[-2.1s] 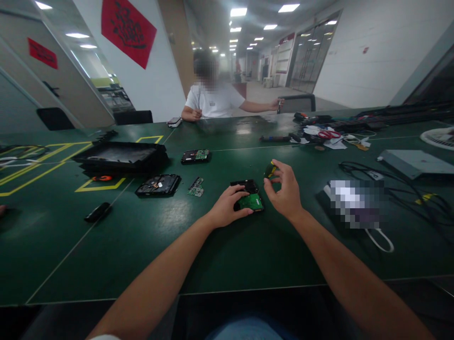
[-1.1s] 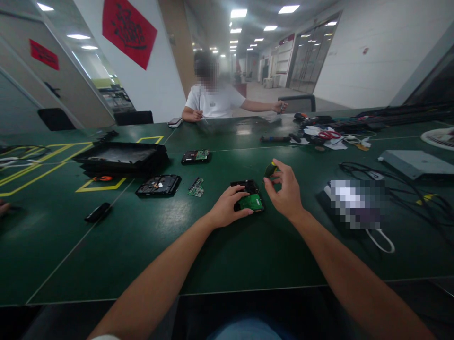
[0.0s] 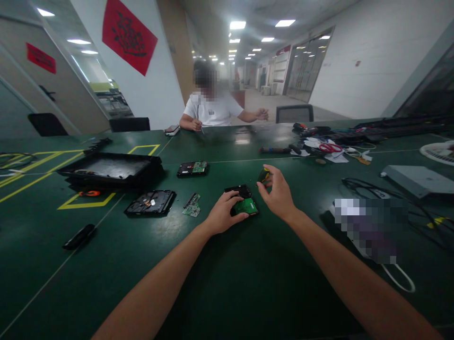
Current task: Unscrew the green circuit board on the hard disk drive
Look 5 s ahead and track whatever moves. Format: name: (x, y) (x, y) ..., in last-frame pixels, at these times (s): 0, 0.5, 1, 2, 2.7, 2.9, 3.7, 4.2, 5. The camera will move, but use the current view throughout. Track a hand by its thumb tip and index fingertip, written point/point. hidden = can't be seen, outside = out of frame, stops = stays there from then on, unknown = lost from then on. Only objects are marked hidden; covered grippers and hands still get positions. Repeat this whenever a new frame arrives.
yellow and black screwdriver: (262, 177) (255, 166) stops
left hand: (247, 216)/(245, 199) (245, 205)/(243, 190) stops
right hand: (259, 183)/(263, 165) (259, 160)/(255, 158) (259, 164)/(258, 159) (255, 166)/(251, 158) (255, 166)/(253, 157) (255, 166)/(253, 157) (255, 167)/(252, 156) (255, 168)/(251, 157) (257, 164)/(253, 158)

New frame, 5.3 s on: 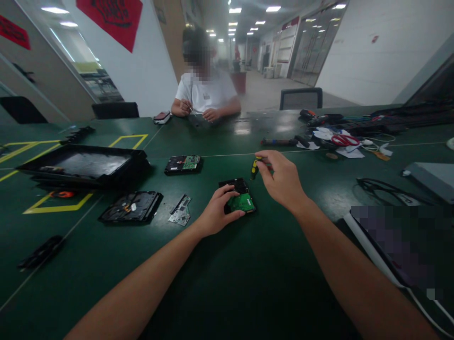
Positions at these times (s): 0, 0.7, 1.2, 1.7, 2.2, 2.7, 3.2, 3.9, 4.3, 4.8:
yellow and black screwdriver: (255, 168) (256, 170) (255, 171) (254, 171) (252, 173) (257, 170) (267, 171) (267, 170) (264, 168) (263, 168)
right hand: (260, 161)/(253, 156) (251, 162)/(252, 157) (256, 157)/(253, 158) (256, 156)/(251, 162) (250, 159)/(249, 165) (255, 154)/(251, 164) (265, 157)/(262, 165) (265, 154)/(263, 162) (265, 154)/(260, 157) (264, 155)/(260, 159)

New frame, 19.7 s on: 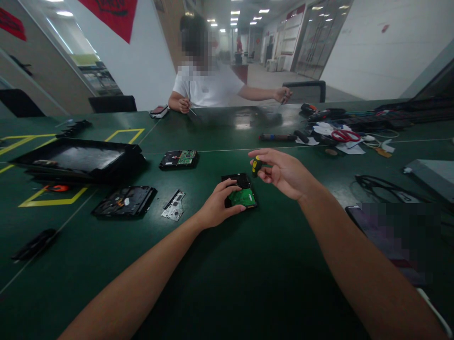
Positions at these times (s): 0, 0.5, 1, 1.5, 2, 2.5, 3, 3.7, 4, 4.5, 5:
right hand: (256, 159)/(251, 155) (259, 159)/(253, 154) (270, 178)/(253, 154) (256, 161)/(253, 155) (260, 157)/(254, 153) (259, 155)/(259, 156) (257, 156)/(258, 156) stops

